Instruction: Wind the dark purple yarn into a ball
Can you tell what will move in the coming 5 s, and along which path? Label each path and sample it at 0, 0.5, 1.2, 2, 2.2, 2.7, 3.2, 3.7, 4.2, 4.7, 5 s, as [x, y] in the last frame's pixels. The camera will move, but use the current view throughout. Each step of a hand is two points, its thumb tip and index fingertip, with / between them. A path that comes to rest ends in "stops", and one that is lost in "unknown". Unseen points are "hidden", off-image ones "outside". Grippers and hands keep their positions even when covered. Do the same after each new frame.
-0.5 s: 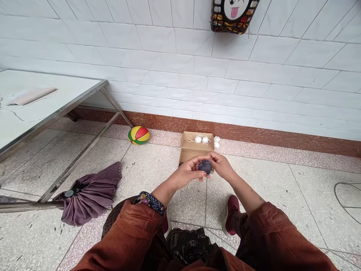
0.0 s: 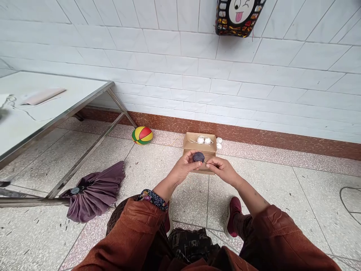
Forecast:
dark purple yarn ball: [199, 157] [207, 167] [201, 160] [195, 155] [198, 158] [198, 155] [208, 167] [198, 156] [200, 154] [208, 167] [197, 152]
left hand: [203, 164]/[201, 153] [210, 171]/[212, 161] [204, 164]/[203, 157] [198, 158]/[193, 147] [201, 165]/[198, 149] [200, 158]/[196, 145] [208, 173]/[210, 154] [201, 161]/[197, 146] [201, 158]/[198, 142] [208, 173]/[211, 153] [198, 154]/[196, 142]
right hand: [206, 165]/[207, 168] [209, 164]/[208, 167] [206, 166]/[208, 170] [201, 168]/[202, 173] [205, 165]/[204, 169] [201, 166]/[200, 169] [209, 154]/[209, 158] [203, 165]/[203, 169] [202, 162]/[202, 167] [212, 153]/[212, 158] [202, 164]/[202, 168]

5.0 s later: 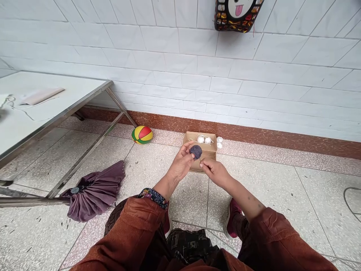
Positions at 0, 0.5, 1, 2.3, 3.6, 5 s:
dark purple yarn ball: [196, 152] [206, 166] [198, 160] [197, 156] [207, 166] [198, 161]
left hand: [196, 155]/[195, 142] [204, 172]/[206, 150] [198, 167]/[198, 147] [199, 162]/[201, 150] [207, 173]/[210, 155] [200, 168]/[201, 155]
right hand: [201, 165]/[201, 169] [208, 156]/[207, 161] [208, 161]/[207, 166] [202, 167]/[204, 172] [209, 156]/[210, 162] [207, 164]/[207, 167]

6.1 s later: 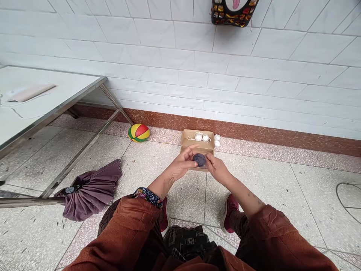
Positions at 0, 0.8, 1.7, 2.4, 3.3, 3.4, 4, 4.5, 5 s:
dark purple yarn ball: [199, 160] [197, 155] [197, 154] [201, 158] [201, 159] [201, 161] [201, 159] [197, 172] [186, 185]
left hand: [198, 164]/[200, 146] [196, 160]/[196, 141] [199, 158]/[197, 144] [203, 164]/[203, 153] [205, 165]/[202, 155] [204, 167]/[202, 156] [204, 163]/[204, 155] [197, 178]/[200, 161] [189, 191]/[187, 171]
right hand: [204, 159]/[205, 164] [205, 157]/[205, 162] [199, 169]/[199, 173] [203, 162]/[201, 165] [201, 176]/[203, 181] [203, 176]/[204, 180] [202, 172]/[202, 176] [202, 165]/[201, 171] [189, 180]/[188, 182]

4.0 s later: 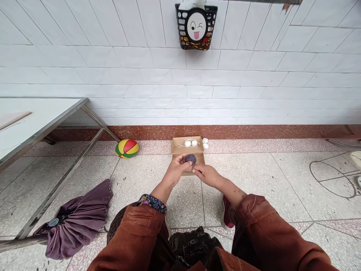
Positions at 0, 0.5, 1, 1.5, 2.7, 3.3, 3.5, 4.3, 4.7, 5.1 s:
dark purple yarn ball: [190, 160] [188, 172] [180, 186] [192, 173] [199, 210] [183, 206] [197, 224] [209, 226] [194, 212] [205, 227]
left hand: [193, 162]/[192, 156] [188, 176]/[189, 162] [183, 191]/[180, 174] [196, 179]/[190, 165] [203, 220]/[196, 186] [186, 215]/[173, 187] [196, 232]/[191, 196] [206, 236]/[206, 202] [196, 222]/[185, 192] [203, 241]/[198, 204]
right hand: [193, 172]/[193, 175] [192, 166]/[192, 171] [181, 180]/[182, 183] [196, 187]/[196, 191] [202, 211]/[199, 209] [194, 251]/[193, 249] [201, 223]/[199, 218] [209, 207]/[206, 208] [200, 240]/[200, 244] [203, 205]/[202, 207]

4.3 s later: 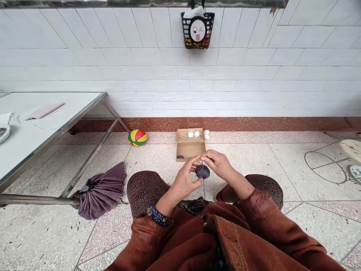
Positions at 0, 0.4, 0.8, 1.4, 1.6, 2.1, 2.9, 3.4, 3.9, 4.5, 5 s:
dark purple yarn ball: [202, 172] [192, 165] [200, 173] [191, 168] [199, 174] [189, 167] [193, 170] [191, 167] [201, 178] [195, 173] [192, 169]
left hand: [200, 179]/[200, 157] [194, 171]/[187, 153] [198, 180]/[195, 157] [192, 175]/[190, 155] [197, 181]/[197, 157] [190, 173]/[185, 155] [199, 176]/[195, 166] [194, 170]/[191, 163] [203, 184]/[199, 161] [198, 179]/[197, 168] [196, 175]/[190, 162]
right hand: [203, 159]/[201, 162] [197, 183]/[196, 186] [199, 160]/[198, 164] [196, 172]/[195, 175] [199, 160]/[198, 164] [195, 182]/[195, 186] [196, 173]/[197, 177] [199, 175]/[199, 180] [200, 165]/[200, 169] [199, 180]/[199, 184] [198, 182]/[199, 187]

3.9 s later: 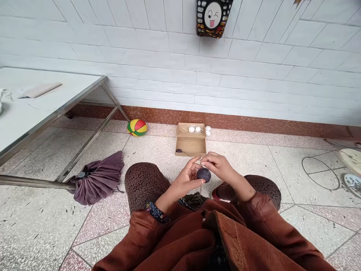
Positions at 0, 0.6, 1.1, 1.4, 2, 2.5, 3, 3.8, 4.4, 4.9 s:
dark purple yarn ball: [204, 175] [197, 169] [194, 166] [196, 169] [186, 160] [198, 168] [194, 155] [196, 152] [205, 163] [193, 155]
left hand: [205, 181]/[202, 157] [200, 176]/[199, 164] [198, 172]/[192, 158] [199, 177]/[195, 158] [190, 166]/[181, 152] [199, 175]/[194, 156] [197, 159]/[189, 146] [199, 158]/[193, 143] [206, 166]/[204, 152] [196, 159]/[189, 147]
right hand: [203, 162]/[202, 166] [201, 178]/[201, 181] [199, 178]/[199, 183] [202, 178]/[201, 181] [195, 191]/[196, 195] [198, 154]/[197, 159] [195, 169]/[193, 172] [199, 164]/[197, 166] [208, 159]/[206, 163] [200, 164]/[198, 167]

